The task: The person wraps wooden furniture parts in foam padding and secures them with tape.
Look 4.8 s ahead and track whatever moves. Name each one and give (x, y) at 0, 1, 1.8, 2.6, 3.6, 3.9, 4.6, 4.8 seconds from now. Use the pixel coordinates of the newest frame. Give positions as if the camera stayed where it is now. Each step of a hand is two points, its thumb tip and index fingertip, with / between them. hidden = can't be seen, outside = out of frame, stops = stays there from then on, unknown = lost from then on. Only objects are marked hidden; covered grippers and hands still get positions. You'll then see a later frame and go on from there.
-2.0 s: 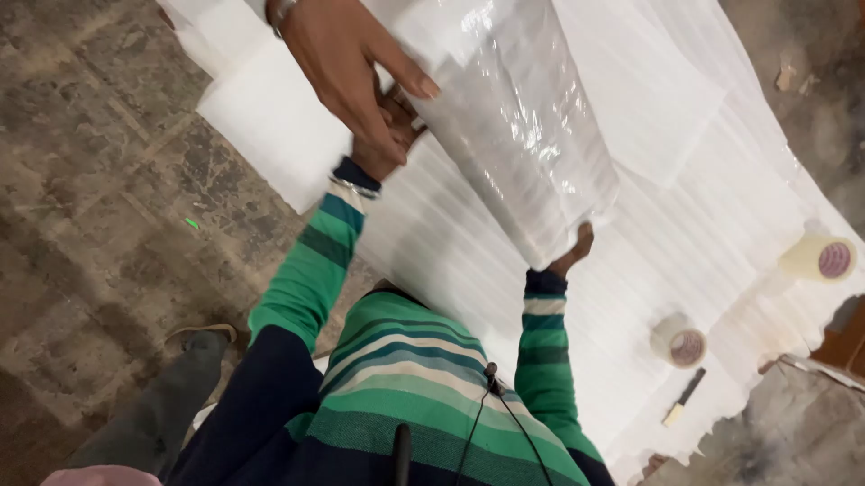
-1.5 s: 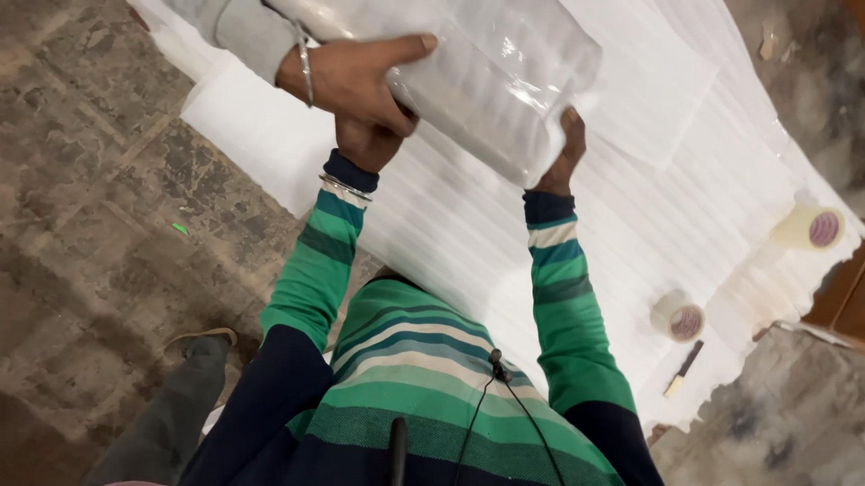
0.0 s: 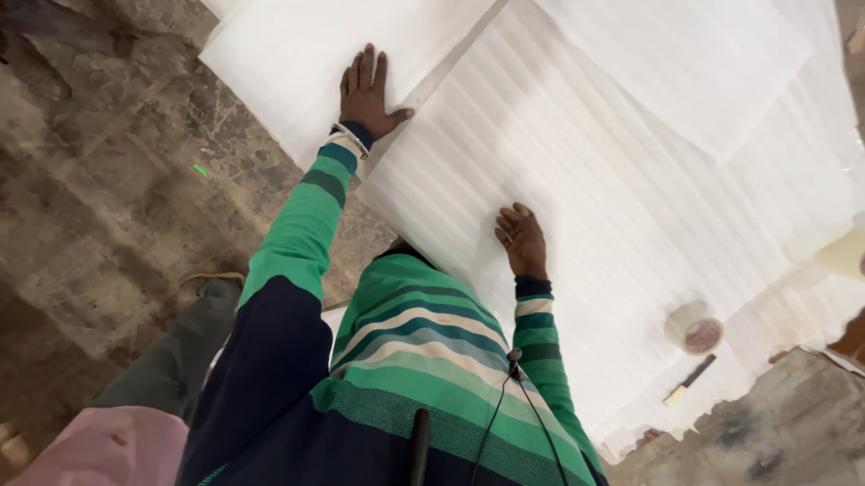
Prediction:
turned wooden leg with bolt: hidden hidden (389, 83) (443, 146) (484, 198) (479, 214) (474, 202) (482, 196)
turned wooden leg with bolt: hidden hidden (454, 97) (454, 97) (496, 161) (501, 179) (499, 189) (506, 184)
left hand: (412, 114)/(381, 54) (374, 207)/(344, 185) (407, 207)/(395, 181) (404, 197)/(394, 176) (398, 198)/(394, 179) (403, 195)/(394, 174) (427, 180)/(415, 118) (438, 178)/(440, 120)
right hand: (525, 214)/(515, 203) (514, 193)/(505, 185) (531, 202)/(519, 189) (435, 171)/(452, 133) (481, 219)/(488, 187) (496, 207)/(514, 183) (499, 235)/(534, 206) (499, 243)/(538, 209)

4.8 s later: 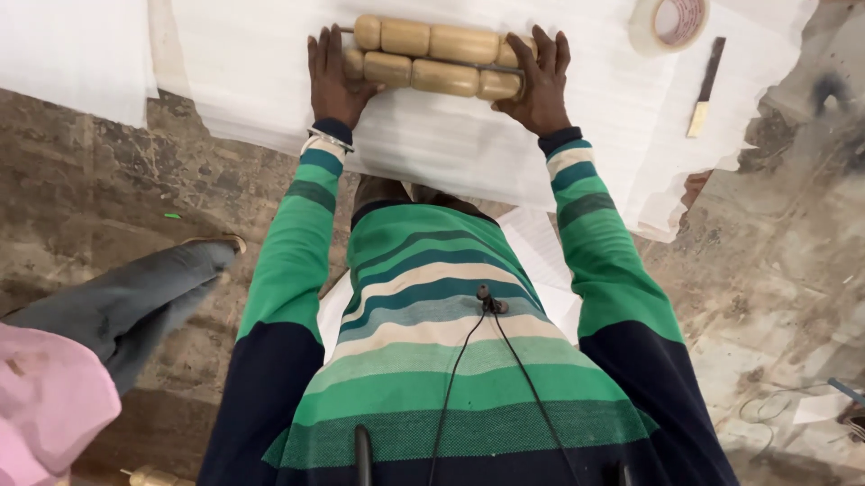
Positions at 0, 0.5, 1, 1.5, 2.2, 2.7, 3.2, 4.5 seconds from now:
turned wooden leg with bolt: (435, 76) (437, 68) (426, 71) (408, 53) (425, 77) (425, 77) (410, 75) hidden
turned wooden leg with bolt: (449, 42) (449, 35) (440, 37) (416, 18) (443, 45) (479, 4) (462, 10) (445, 24)
large white foam sheet: (432, 88) (432, 88) (419, 83) (404, 110) (409, 124) (404, 111) (398, 107) (412, 82)
left hand: (384, 91)/(334, 27) (360, 74)/(300, 53) (347, 159)/(363, 158) (340, 152)/(360, 160) (351, 150)/(370, 161) (342, 156)/(355, 171) (341, 155)/(360, 173) (388, 97)/(376, 64)
right hand: (492, 113)/(507, 42) (491, 98)/(515, 38) (483, 106)/(502, 36) (470, 94)/(480, 14) (486, 66)/(483, 32) (492, 22)/outside (424, 99)/(418, 60) (462, 44)/(449, 9)

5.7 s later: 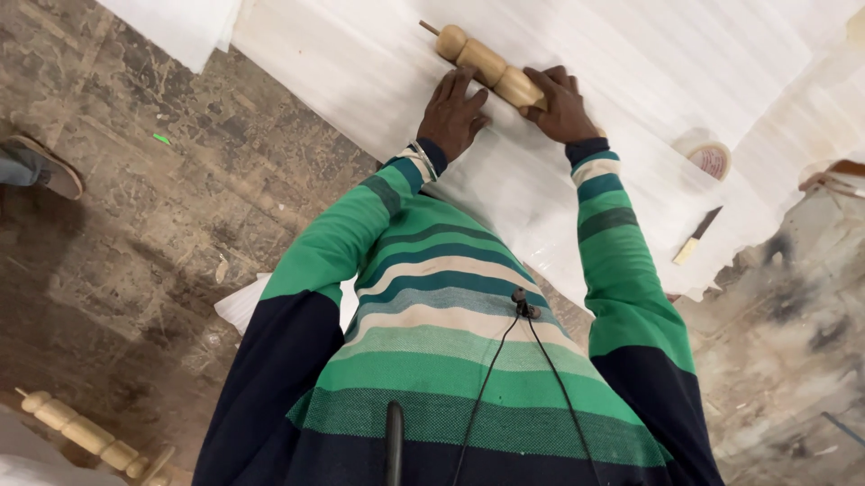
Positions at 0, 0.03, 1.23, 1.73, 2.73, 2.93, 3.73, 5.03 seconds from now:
turned wooden leg with bolt: (514, 85) (512, 84) (534, 112) (520, 98) (512, 92) (522, 99) (499, 130) hidden
large white foam sheet: (500, 128) (501, 129) (517, 139) (509, 117) (513, 120) (510, 125) (513, 113) (520, 104)
roll of clear tape: (703, 158) (703, 158) (703, 158) (693, 174) (804, 173) stops
left hand: (486, 122)/(485, 94) (486, 122)/(485, 95) (494, 147)/(519, 84) (489, 112)/(527, 85) (479, 128)/(522, 75) (523, 85)/(521, 73) (459, 157)/(506, 111) (525, 140)/(535, 84)
right hand: (520, 113)/(524, 71) (518, 112)/(524, 70) (512, 155)/(556, 111) (652, 166)/(657, 176) (489, 150)/(533, 88) (488, 147)/(538, 86) (483, 175)/(511, 117) (533, 76)/(558, 34)

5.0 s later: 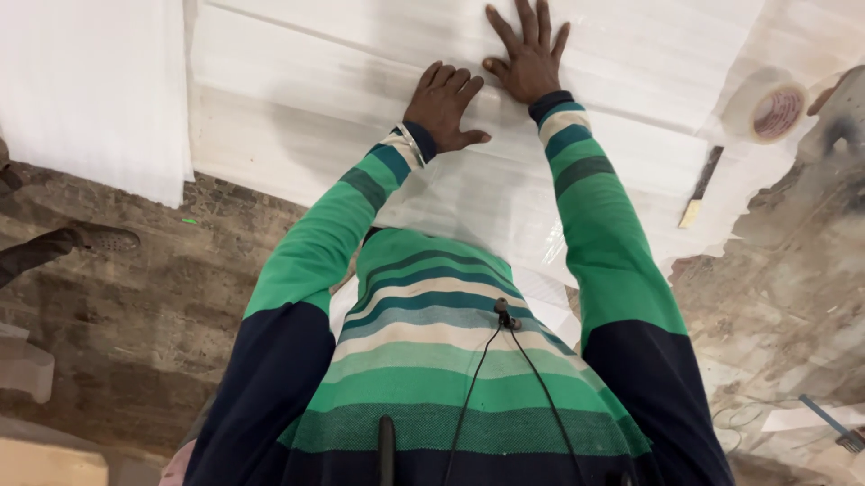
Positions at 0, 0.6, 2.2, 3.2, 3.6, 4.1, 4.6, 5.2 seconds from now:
turned wooden leg with bolt: hidden hidden hidden hidden (77, 332) (174, 296) (304, 210) (470, 183)
turned wooden leg with bolt: hidden hidden hidden hidden (73, 296) (174, 274) (336, 152) (678, 101)
large white foam sheet: (459, 115) (459, 118) (514, 145) stops
right hand: (481, 64)/(489, 11) (510, 102)/(526, 71) (571, 223)/(571, 219) (583, 214)/(589, 213) (463, 218)/(464, 201) (184, 287)/(149, 247) (380, 205)/(373, 150) (642, 173)/(678, 139)

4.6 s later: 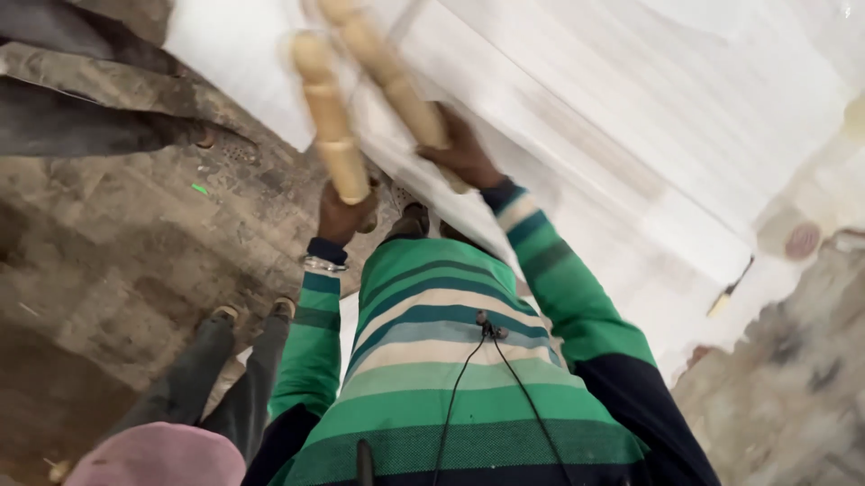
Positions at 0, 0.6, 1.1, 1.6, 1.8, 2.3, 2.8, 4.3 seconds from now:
turned wooden leg with bolt: (335, 132) (477, 179) (472, 176) (472, 189) stops
turned wooden leg with bolt: (396, 88) (658, 159) (565, 94) (536, 103) (541, 102) (545, 111) stops
large white foam sheet: (568, 155) (568, 155) (568, 155) (568, 155) (568, 155) (568, 155) (568, 155) (548, 130)
left hand: (376, 195)/(367, 173) (451, 185)/(472, 154) (476, 172)/(491, 142) (493, 166)/(532, 104) (493, 164)/(537, 101) (494, 159)/(536, 118) (490, 159)/(534, 116) (547, 83)/(554, 60)
right hand: (414, 151)/(426, 102) (623, 205)/(650, 190) (565, 130)/(584, 93) (548, 136)/(553, 100) (544, 125)/(555, 96) (508, 175)/(555, 106) (512, 183)/(548, 106) (532, 126)/(552, 94)

